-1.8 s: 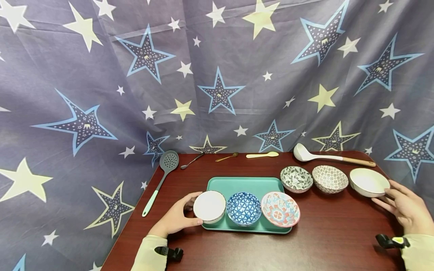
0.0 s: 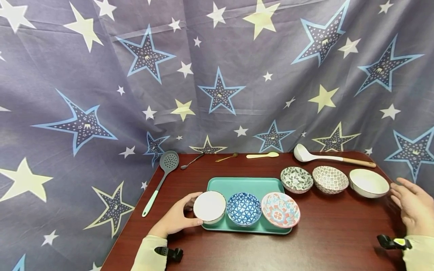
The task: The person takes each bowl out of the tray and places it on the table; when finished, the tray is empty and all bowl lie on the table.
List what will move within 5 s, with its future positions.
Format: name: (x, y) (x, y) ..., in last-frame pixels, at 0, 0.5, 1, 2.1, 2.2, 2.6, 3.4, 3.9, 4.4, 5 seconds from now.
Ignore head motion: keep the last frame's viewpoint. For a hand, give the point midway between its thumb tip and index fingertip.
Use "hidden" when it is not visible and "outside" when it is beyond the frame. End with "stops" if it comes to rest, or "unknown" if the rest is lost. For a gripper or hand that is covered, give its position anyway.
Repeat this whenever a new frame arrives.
pink and blue floral bowl: (280, 210) (280, 210) (280, 210) (280, 210) (280, 210) (280, 210) (281, 210) (281, 209) (284, 206) (298, 206)
right hand: (389, 179) (382, 173) (348, 168) (296, 187) (295, 188) (288, 194) (285, 198) (284, 200) (289, 198) (301, 198)

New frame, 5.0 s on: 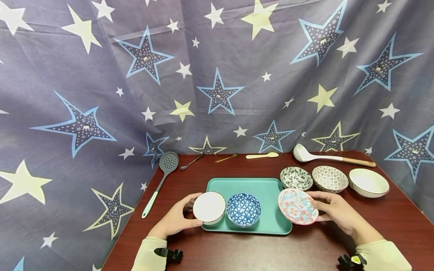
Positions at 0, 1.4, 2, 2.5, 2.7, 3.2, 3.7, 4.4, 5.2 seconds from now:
pink and blue floral bowl: (298, 206) (306, 210) stops
right hand: (301, 198) (310, 200) (313, 188) (294, 180) (284, 180) (265, 185) (251, 193) (246, 198) (248, 194)

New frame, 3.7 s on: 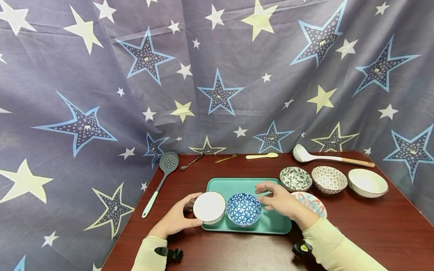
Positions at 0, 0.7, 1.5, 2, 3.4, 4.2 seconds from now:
blue geometric patterned bowl: (243, 210) (244, 210) (246, 206) (251, 200) (295, 184) (329, 187)
right hand: (251, 192) (246, 198) (248, 194) (253, 188) (298, 174) (334, 179)

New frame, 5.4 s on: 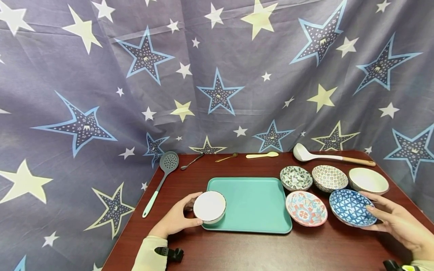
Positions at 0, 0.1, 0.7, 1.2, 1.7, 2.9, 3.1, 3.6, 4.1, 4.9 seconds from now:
left hand: (198, 206) (198, 206) (197, 208) (197, 209) (198, 211) (200, 214) stops
right hand: (357, 199) (356, 200) (355, 201) (354, 201) (356, 200) (309, 174) (294, 176) (266, 179) (241, 185) (220, 191)

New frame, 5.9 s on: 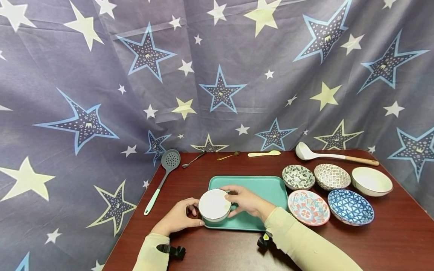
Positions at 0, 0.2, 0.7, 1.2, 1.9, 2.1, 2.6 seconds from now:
white bowl with dark rim: (215, 205) (216, 205) (220, 205) (230, 201) (266, 193) (284, 189) (322, 185)
right hand: (217, 192) (217, 192) (222, 192) (232, 188) (269, 180) (287, 177) (327, 175)

